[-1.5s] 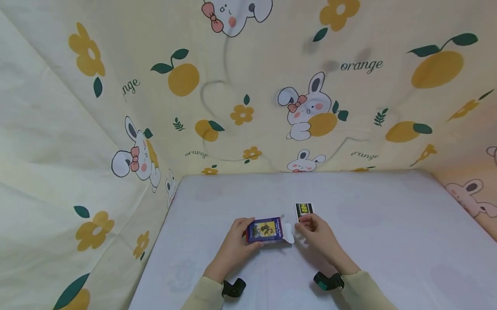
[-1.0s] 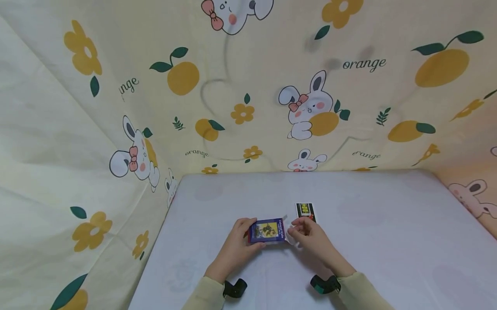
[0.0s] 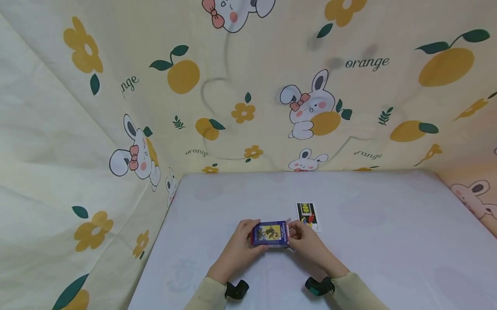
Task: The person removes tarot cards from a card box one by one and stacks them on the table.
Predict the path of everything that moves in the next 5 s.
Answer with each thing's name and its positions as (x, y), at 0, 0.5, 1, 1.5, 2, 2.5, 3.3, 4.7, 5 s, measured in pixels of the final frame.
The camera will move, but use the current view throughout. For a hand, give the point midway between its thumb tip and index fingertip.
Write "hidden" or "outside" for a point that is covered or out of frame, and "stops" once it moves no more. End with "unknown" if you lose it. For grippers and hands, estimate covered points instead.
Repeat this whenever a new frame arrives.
yellow tarot card with red-robed figure: hidden hidden (290, 229) (292, 231) (295, 230) (294, 229) (297, 233) (312, 212) (310, 211)
right hand: (290, 234) (290, 232) (292, 230) (296, 230) (304, 227) (305, 225) (304, 225) (321, 214) (319, 211)

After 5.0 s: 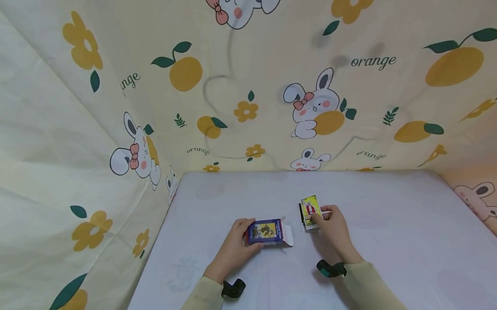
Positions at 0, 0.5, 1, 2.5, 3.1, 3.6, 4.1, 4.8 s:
right hand: (321, 212) (319, 212) (321, 217) (304, 220) (295, 228) (294, 230) stops

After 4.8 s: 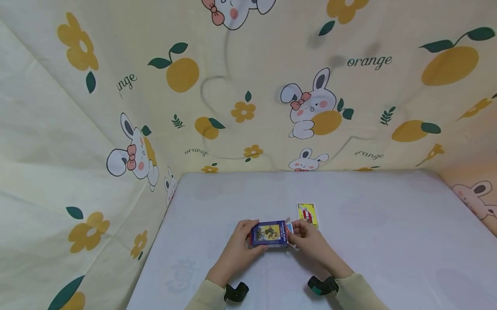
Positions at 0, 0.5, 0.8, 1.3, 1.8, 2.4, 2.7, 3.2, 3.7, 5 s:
purple tarot card box: (269, 233) (269, 233) (268, 233) (267, 232) (265, 230) (264, 229) stops
white tarot card with orange and blue picture: (290, 229) (290, 230) (289, 231) (291, 230) (295, 227) (297, 227) (298, 229) (298, 231) (298, 232) (314, 213)
left hand: (268, 232) (268, 232) (266, 233) (266, 232) (264, 229) (262, 229) (262, 230) (262, 228) stops
right hand: (291, 232) (293, 231) (292, 231) (298, 226) (306, 219) (308, 222) (308, 221) (304, 225) (303, 226) (323, 214)

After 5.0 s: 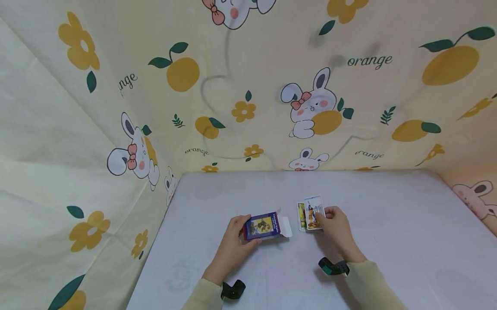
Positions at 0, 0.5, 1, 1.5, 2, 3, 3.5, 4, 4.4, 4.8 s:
purple tarot card box: (262, 226) (260, 226) (262, 226) (262, 226) (262, 227) (263, 228) (266, 228) (272, 228) stops
white tarot card with orange and blue picture: (315, 213) (306, 213) (307, 214) (305, 215) (303, 215) (303, 209) stops
right hand: (323, 213) (316, 210) (318, 214) (316, 216) (316, 211) (290, 222) (288, 224) (293, 226) stops

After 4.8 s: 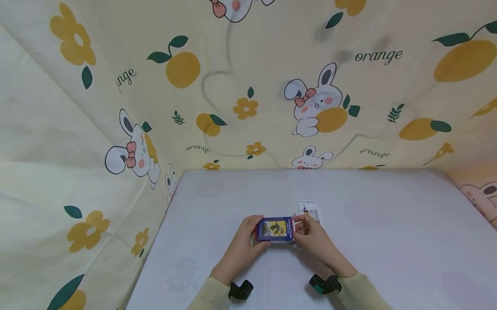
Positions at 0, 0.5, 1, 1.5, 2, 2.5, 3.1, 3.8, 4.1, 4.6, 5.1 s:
purple tarot card box: (275, 229) (273, 230) (270, 229) (269, 228) (269, 229) (268, 229) (263, 227) stops
tarot card with black-cloaked figure: hidden (295, 228) (295, 229) (298, 228) (299, 230) (301, 233) (309, 221) (312, 216) (313, 213) (311, 212) (308, 213)
left hand: (271, 228) (269, 230) (267, 229) (265, 227) (265, 227) (264, 228) (259, 226) stops
right hand: (296, 228) (298, 228) (303, 222) (307, 218) (302, 220) (306, 224) (320, 216) (322, 212) (325, 211) (321, 211) (319, 212)

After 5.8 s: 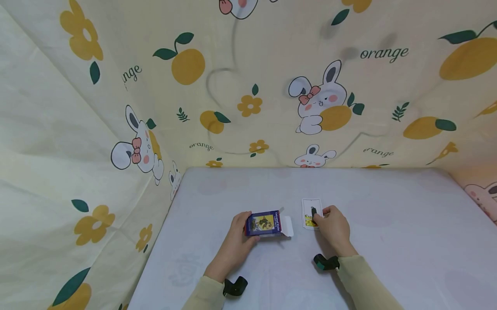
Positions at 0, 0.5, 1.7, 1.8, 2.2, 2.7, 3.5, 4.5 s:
pale tarot card with yellow and red picture: hidden hidden hidden hidden hidden (291, 228) (297, 223) (310, 217)
right hand: (324, 216) (324, 214) (295, 226) (295, 228) (292, 232) (292, 234) (303, 225) (324, 208)

